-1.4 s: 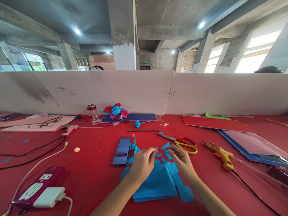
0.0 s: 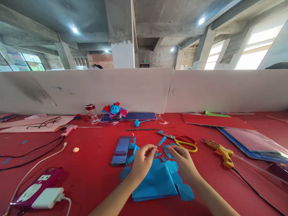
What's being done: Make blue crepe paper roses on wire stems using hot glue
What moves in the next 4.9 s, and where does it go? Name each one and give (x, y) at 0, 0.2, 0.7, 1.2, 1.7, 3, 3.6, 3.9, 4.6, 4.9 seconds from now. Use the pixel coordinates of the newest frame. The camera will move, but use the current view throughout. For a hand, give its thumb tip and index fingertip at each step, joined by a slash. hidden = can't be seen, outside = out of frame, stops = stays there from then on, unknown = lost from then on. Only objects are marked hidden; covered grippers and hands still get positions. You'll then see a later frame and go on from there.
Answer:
wire stem with blue paper bud: (159, 145) (154, 139) (149, 137) (146, 135) (145, 136) (149, 137) (150, 137) (151, 136) (153, 142) (153, 142)
scissors with red and yellow handles: (177, 140) (177, 140) (177, 139) (176, 128) (172, 136) (175, 139) (178, 139) stops
left hand: (156, 149)/(158, 149) (153, 144)/(154, 144) (151, 143)/(151, 141) (148, 140)/(147, 139) (147, 141)/(146, 140) (141, 140)/(144, 140) (147, 139)/(148, 143) (146, 139)/(148, 144) (147, 142)/(148, 149) (148, 142)/(148, 150)
right hand: (168, 146)/(165, 150) (176, 141)/(174, 139) (179, 140)/(179, 137) (173, 136)/(174, 133) (167, 145)/(171, 136) (176, 143)/(180, 135) (179, 141)/(183, 135) (181, 140)/(184, 135) (186, 141)/(184, 138) (186, 142)/(183, 138)

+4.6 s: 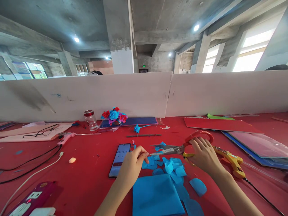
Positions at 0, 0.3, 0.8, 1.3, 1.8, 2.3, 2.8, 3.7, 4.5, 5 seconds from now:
wire stem with blue paper bud: (155, 151) (155, 152) (143, 140) (138, 137) (146, 143) (147, 145) (152, 146) (155, 149) stops
scissors with red and yellow handles: (182, 149) (182, 150) (185, 144) (178, 147) (173, 155) (185, 140) (182, 146) (180, 148) stops
left hand: (148, 151)/(149, 160) (149, 152)/(149, 161) (138, 145)/(141, 149) (146, 147)/(144, 144) (143, 147)/(144, 149) (143, 150)/(143, 154) (144, 151)/(146, 155) stops
right hand: (190, 149)/(188, 145) (191, 150)/(187, 146) (188, 145)/(191, 140) (185, 148)/(184, 143) (182, 154)/(176, 148) (184, 144)/(190, 140) (186, 148)/(186, 141) (188, 150)/(184, 143) stops

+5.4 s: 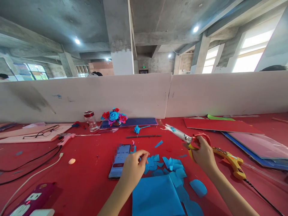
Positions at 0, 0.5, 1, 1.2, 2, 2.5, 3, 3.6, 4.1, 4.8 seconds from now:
wire stem with blue paper bud: (154, 148) (154, 145) (153, 144) (151, 142) (149, 141) (143, 141) (143, 141) (140, 142) stops
scissors with red and yellow handles: (189, 140) (198, 136) (192, 140) (190, 143) (184, 147) (177, 150) (171, 154) (168, 157) (166, 159) (166, 159)
left hand: (148, 152)/(151, 159) (151, 152)/(156, 153) (152, 152)/(155, 152) (151, 151)/(153, 149) (146, 148)/(148, 147) (150, 150)/(148, 148) (151, 152)/(149, 151) (149, 151)/(146, 150) stops
right hand: (188, 143)/(192, 141) (188, 138)/(195, 141) (183, 141)/(190, 143) (181, 144)/(187, 143) (187, 149)/(188, 145) (173, 154)/(178, 152) (170, 158)/(173, 156) (166, 163)/(170, 163) (165, 165)/(168, 165) (163, 163)/(168, 164)

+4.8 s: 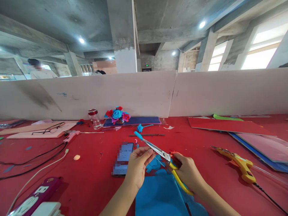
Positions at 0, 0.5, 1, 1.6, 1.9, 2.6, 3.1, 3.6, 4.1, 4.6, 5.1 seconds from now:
wire stem with blue paper bud: (143, 140) (142, 141) (146, 137) (145, 139) (146, 139) (147, 139) (147, 139) (147, 139) (147, 139) (156, 144) (166, 153)
scissors with red and yellow handles: (170, 158) (170, 158) (180, 151) (177, 154) (176, 153) (177, 154) (176, 154) (177, 153) (178, 152) stops
left hand: (153, 150)/(150, 149) (152, 149)/(150, 149) (144, 145)/(146, 143) (138, 145)/(143, 142) (138, 146)/(143, 143) (141, 146)/(144, 144) (140, 146)/(143, 144) (140, 146)/(143, 144) (141, 147)/(144, 145) (157, 154)/(158, 154) (162, 162)/(166, 161)
right hand: (167, 163)/(171, 164) (168, 163)/(174, 166) (180, 156)/(181, 153) (176, 160)/(181, 159) (175, 160)/(182, 161) (175, 160)/(185, 162) (176, 160)/(185, 162) (176, 161)/(186, 161) (178, 156)/(183, 159) (181, 153)/(180, 151) (169, 153)/(167, 155)

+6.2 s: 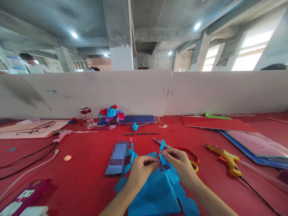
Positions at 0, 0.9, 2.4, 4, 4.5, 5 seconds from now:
wire stem with blue paper bud: (160, 152) (162, 153) (169, 167) (154, 156) (149, 149) (148, 144)
left hand: (159, 162)/(162, 165) (161, 164)/(162, 163) (167, 181)/(167, 180) (151, 156)/(153, 158) (150, 152)/(150, 151) (150, 152)/(150, 151)
right hand: (163, 151)/(163, 156) (166, 151)/(164, 152) (172, 164)/(171, 162) unknown

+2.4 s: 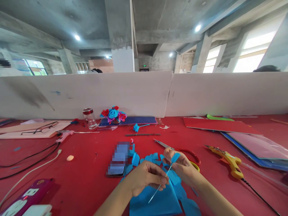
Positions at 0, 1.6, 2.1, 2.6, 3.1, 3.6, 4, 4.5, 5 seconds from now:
wire stem with blue paper bud: (170, 167) (156, 157) (150, 149) (150, 145) (149, 143) (144, 139) (141, 137) stops
left hand: (169, 182)/(169, 180) (153, 156)/(155, 158) (152, 153)/(151, 152) (152, 152)/(152, 152) (152, 151)/(151, 151) (150, 148)/(148, 148) (146, 145)/(145, 145) stops

